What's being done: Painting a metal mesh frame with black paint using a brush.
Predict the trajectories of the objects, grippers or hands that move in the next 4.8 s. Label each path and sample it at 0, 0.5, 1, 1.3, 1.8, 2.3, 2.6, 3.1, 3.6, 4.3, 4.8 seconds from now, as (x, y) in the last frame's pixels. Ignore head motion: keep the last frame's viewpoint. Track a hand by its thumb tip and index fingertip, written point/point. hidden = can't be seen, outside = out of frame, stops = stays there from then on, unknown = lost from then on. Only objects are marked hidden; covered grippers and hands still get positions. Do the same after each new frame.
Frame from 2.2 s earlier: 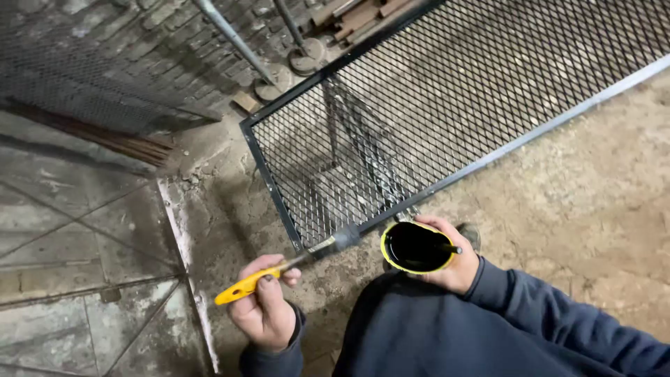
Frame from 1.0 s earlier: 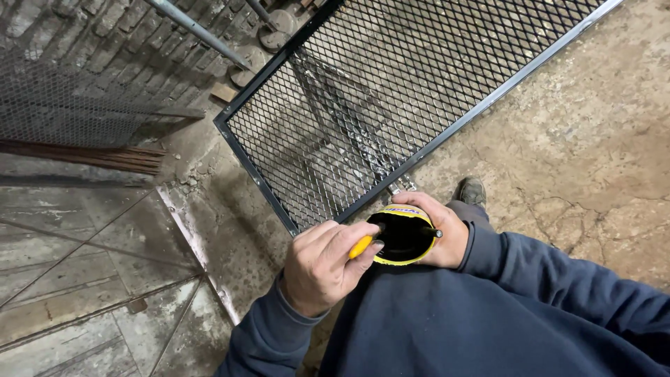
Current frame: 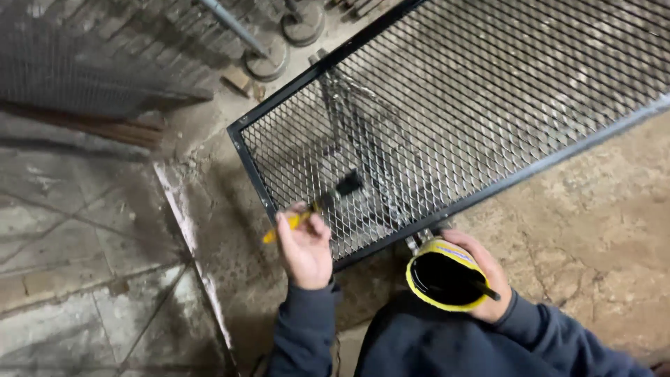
yellow-handled paintbrush: (312, 209) (292, 116) (243, 124) (326, 70) (353, 43) (321, 75) (326, 75) (294, 90) (266, 109) (295, 80) (269, 105)
yellow paint container with stirring stick: (447, 275) (456, 272) (452, 268) (467, 271) (477, 268) (478, 267) (477, 266) (481, 265) (482, 263) (483, 261) (482, 256)
left hand: (277, 216)/(298, 210) (294, 116)/(292, 111) (252, 120)/(249, 118) (327, 78)/(317, 76) (355, 42)/(355, 38) (321, 80)/(318, 72) (330, 77)/(327, 71) (299, 90)/(294, 90) (263, 106)/(263, 104) (297, 77)/(296, 74) (266, 104)/(264, 101)
right hand: (445, 293)/(444, 238) (450, 273)/(457, 232) (444, 267)/(454, 231) (463, 265)/(474, 235) (471, 261)/(483, 234) (470, 263)/(481, 232) (465, 268)/(481, 230) (472, 262)/(483, 229) (472, 261)/(482, 227) stops

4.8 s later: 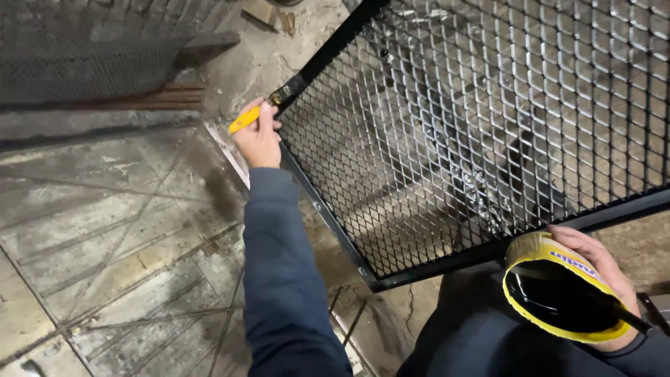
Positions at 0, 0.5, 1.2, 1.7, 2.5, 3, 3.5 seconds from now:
yellow-handled paintbrush: (266, 106) (273, 112) (268, 161) (404, 344) outside outside (299, 238)
yellow paint container with stirring stick: (562, 288) (564, 286) (544, 281) (525, 278) (515, 297) (514, 297) (532, 278)
left hand: (262, 107)/(259, 100) (275, 108)/(271, 105) (267, 161)/(264, 152) (398, 346)/(395, 333) outside outside (275, 257)/(290, 232)
right hand: (544, 295)/(557, 239) (548, 289)/(560, 237) (524, 298)/(551, 235) (508, 302)/(544, 241) (509, 316)/(539, 257) (513, 320)/(539, 258) (521, 304)/(535, 233)

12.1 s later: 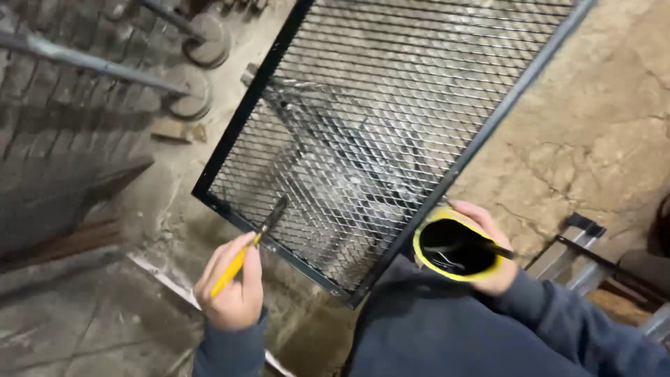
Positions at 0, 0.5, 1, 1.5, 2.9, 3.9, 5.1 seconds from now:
yellow-handled paintbrush: (251, 245) (456, 321) (461, 299) (433, 292) (281, 231) (243, 206) (234, 186)
yellow paint container with stirring stick: (456, 245) (455, 251) (456, 260) (451, 258) (477, 246) (480, 240) (480, 239)
left hand: (252, 243)/(248, 233) (462, 323)/(462, 307) (470, 296)/(469, 283) (443, 291)/(441, 280) (281, 226)/(275, 219) (248, 204)/(246, 198) (240, 176)/(228, 185)
right hand: (443, 268)/(456, 205) (445, 275)/(458, 213) (446, 281)/(458, 222) (444, 280)/(452, 221) (464, 275)/(469, 213) (460, 270)/(470, 207) (461, 270)/(470, 206)

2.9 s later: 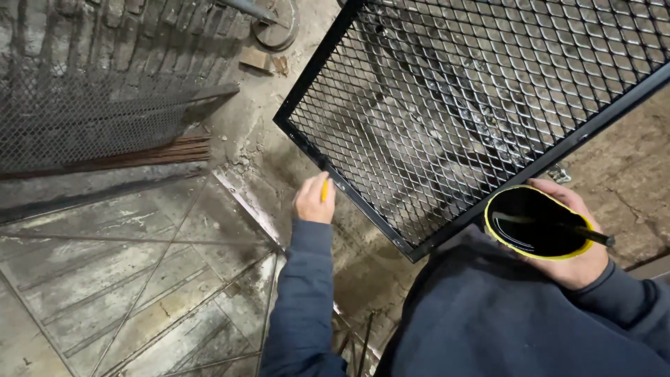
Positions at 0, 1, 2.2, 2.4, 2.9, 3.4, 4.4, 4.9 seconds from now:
yellow-handled paintbrush: (326, 182) (292, 152) (285, 132) (294, 137) (290, 162) (322, 169) (275, 129) hidden
yellow paint container with stirring stick: (538, 223) (544, 217) (544, 216) (545, 215) (542, 212) (546, 214) (524, 220) (475, 184)
left hand: (326, 177)/(321, 169) (297, 151)/(296, 145) (292, 123)/(280, 131) (299, 133)/(289, 140) (302, 165)/(295, 157) (322, 165)/(322, 172) (285, 121)/(279, 119) unknown
right hand: (516, 251)/(537, 185) (512, 246)/(539, 180) (514, 246)/(539, 179) (514, 246)/(539, 179) (513, 243)/(533, 175) (507, 244)/(532, 181) (501, 248)/(521, 191) (477, 197)/(491, 170)

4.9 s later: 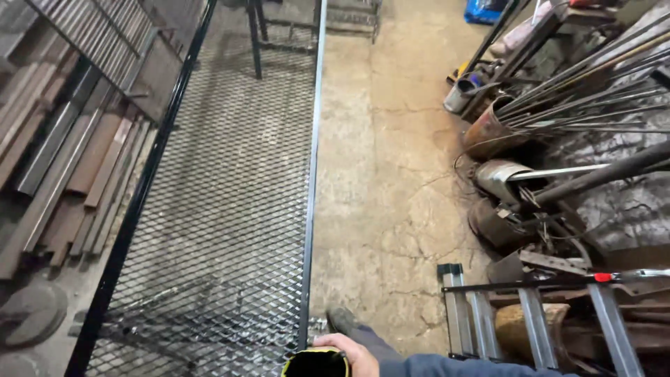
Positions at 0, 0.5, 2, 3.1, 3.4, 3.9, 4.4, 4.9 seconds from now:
yellow paint container with stirring stick: (316, 363) (317, 361) (314, 372) (319, 348) (325, 355) stops
right hand: (324, 371)/(318, 344) outside/(312, 333) outside/(292, 343) outside/(301, 336) outside/(307, 339) outside/(312, 338) outside/(309, 336) outside/(311, 340)

